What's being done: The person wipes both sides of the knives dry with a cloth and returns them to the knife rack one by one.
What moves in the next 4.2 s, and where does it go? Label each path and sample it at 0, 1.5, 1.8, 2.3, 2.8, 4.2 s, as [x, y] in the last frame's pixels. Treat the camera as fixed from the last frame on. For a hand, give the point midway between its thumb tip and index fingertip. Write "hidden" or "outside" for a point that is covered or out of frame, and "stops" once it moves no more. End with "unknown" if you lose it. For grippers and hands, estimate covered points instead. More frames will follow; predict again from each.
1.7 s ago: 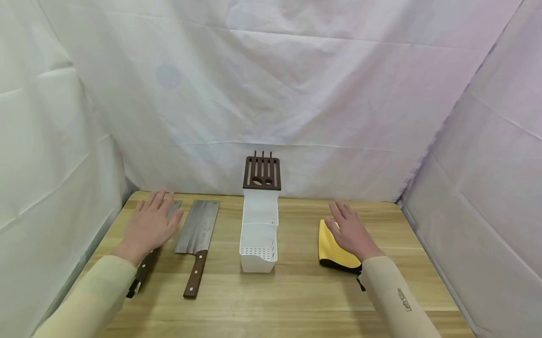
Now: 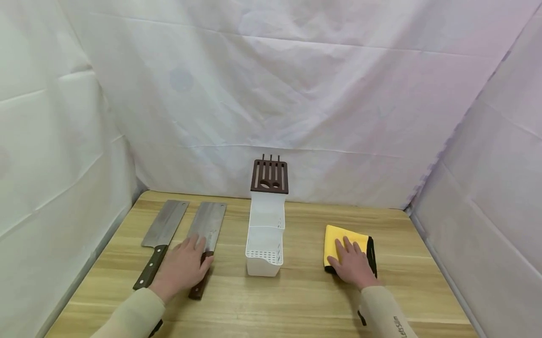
cleaver with reddish-brown wooden handle: [206, 235] [202, 236] [200, 234] [199, 227] hidden [221, 194]
yellow cloth with black trim: [349, 250] [349, 251] [349, 250] [350, 247] [351, 241] [335, 224]
left hand: [207, 251] [202, 270] [196, 266] [192, 254] unknown
right hand: [335, 251] [334, 256] [335, 255] [338, 246] [344, 238] [344, 221]

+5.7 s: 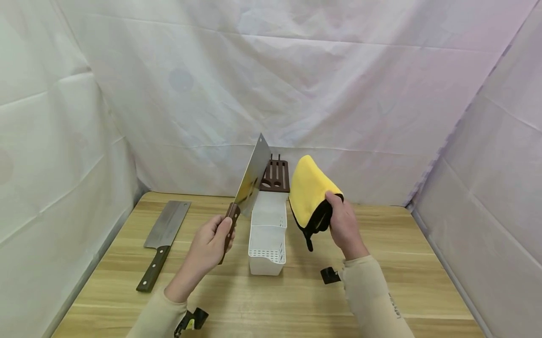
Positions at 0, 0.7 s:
cleaver with reddish-brown wooden handle: [249, 185] [266, 178]
yellow cloth with black trim: [313, 193] [305, 181]
left hand: [231, 226] [253, 221]
right hand: [323, 195] [311, 189]

